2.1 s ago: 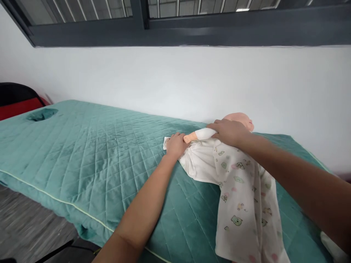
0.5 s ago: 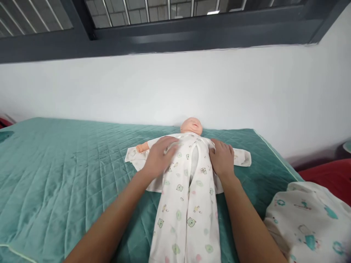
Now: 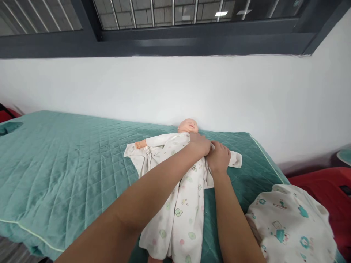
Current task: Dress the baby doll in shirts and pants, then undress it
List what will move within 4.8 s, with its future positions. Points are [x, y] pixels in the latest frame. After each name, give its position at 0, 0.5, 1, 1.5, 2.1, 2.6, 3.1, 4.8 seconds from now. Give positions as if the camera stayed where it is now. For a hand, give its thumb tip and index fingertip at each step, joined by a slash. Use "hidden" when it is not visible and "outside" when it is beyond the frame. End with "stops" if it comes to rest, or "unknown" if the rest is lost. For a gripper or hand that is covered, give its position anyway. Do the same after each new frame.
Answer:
baby doll: [184, 144] [180, 144] [176, 144] [175, 141] [167, 139] [170, 142] [172, 149] [172, 149]
cream baby shirt: [207, 172] [207, 165] [207, 164] [208, 165] [203, 161] [202, 163] [182, 158] [182, 158]
cream baby pants with green animal print: [180, 205] [180, 205] [180, 205] [180, 205] [180, 205] [180, 205] [180, 205] [162, 194]
right hand: [212, 147]/[210, 143] [212, 148]/[211, 142] [213, 147]/[212, 145] [217, 145]/[215, 144] [222, 145]/[222, 143] [223, 144]/[227, 143] [195, 140]/[195, 135] unknown

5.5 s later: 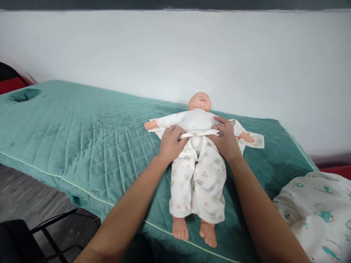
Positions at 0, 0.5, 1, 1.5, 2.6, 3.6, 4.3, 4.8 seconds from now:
cream baby pants with green animal print: [197, 175] [197, 176] [196, 179] [194, 178] [198, 159] [199, 160] [198, 162] [197, 166]
left hand: [186, 135]/[183, 138] [181, 140]/[181, 141] [172, 144]/[177, 139] [169, 140]/[173, 137] [182, 130]/[189, 120] [178, 131]/[183, 127] [175, 143]/[179, 140] [178, 148]/[180, 146]
right hand: [206, 133]/[210, 132] [212, 140]/[218, 140] [218, 154]/[223, 156] [212, 152]/[222, 159] [212, 145]/[217, 140] [213, 144]/[219, 145] [212, 145]/[218, 143] [214, 155]/[219, 160]

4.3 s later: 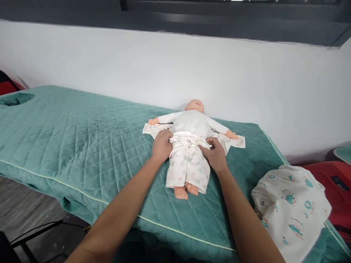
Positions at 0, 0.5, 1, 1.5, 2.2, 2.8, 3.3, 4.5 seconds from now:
cream baby pants with green animal print: [188, 161] [187, 164] [186, 164] [186, 157] [187, 159] [185, 163] [184, 172] [190, 184]
left hand: [167, 144]/[171, 141] [170, 148]/[172, 146] [170, 146]/[173, 142] [172, 138]/[175, 133] [170, 148]/[174, 146] [168, 155]/[172, 153] [167, 164]/[171, 163] [183, 202]/[176, 192]
right hand: [200, 145]/[205, 143] [201, 153]/[206, 157] [196, 153]/[201, 157] [193, 153]/[199, 143] [195, 146]/[200, 147] [195, 156]/[204, 167] [195, 170]/[205, 184] [191, 212]/[201, 201]

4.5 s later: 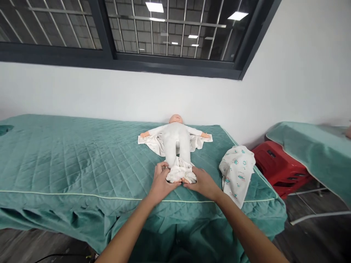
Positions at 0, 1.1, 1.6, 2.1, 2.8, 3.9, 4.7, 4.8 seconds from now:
baby doll: [177, 135] [177, 135] [177, 135] [177, 135] [177, 135] [176, 133] [122, 126] [117, 128]
cream baby pants with green animal print: [181, 172] [170, 138] [163, 156] [158, 142] [154, 128] [153, 165] stops
left hand: [178, 180]/[172, 176] [157, 111]/[153, 98] [150, 122]/[147, 120] [139, 93]/[128, 109] [155, 134]/[154, 128] [174, 135]/[176, 137] [111, 128]/[113, 130] [107, 130]/[109, 133]
right hand: [184, 184]/[189, 176] [184, 114]/[189, 111] [180, 88]/[186, 96] [177, 96]/[185, 110] [160, 92]/[165, 93] [175, 120]/[181, 121] [127, 116]/[131, 115] [126, 117]/[132, 115]

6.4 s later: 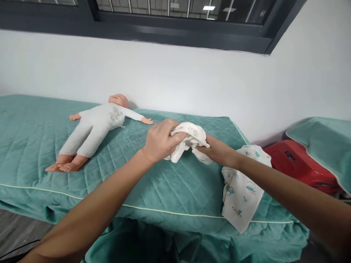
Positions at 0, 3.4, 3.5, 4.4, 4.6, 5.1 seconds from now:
white baby shirt with teal print: [244, 190] hidden hidden [173, 158] stops
left hand: [178, 133]/[180, 132] [180, 154]/[180, 146] [183, 155]/[184, 150] [159, 140]/[161, 139] [155, 140]/[160, 140] [156, 140]/[165, 140]

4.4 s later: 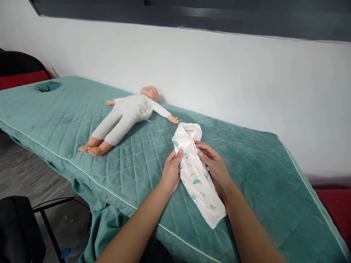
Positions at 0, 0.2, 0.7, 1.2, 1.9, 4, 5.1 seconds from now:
white baby shirt with teal print: [195, 172] [195, 173] [193, 174] [192, 177] [190, 174] [194, 170] [193, 162]
white baby pants with teal print: hidden hidden [211, 188] [207, 187] [208, 194] [303, 214] [344, 250]
left hand: [185, 149]/[187, 148] [181, 148]/[185, 148] [182, 148]/[191, 150] [185, 151]/[193, 153] [177, 145]/[190, 144] [179, 146]/[181, 142] [187, 145]/[178, 143]
right hand: [197, 152]/[194, 146] [197, 154]/[196, 152] [195, 162]/[196, 142] [193, 162]/[196, 154] [194, 166]/[199, 167] [284, 192]/[282, 181] [178, 195]/[170, 184]

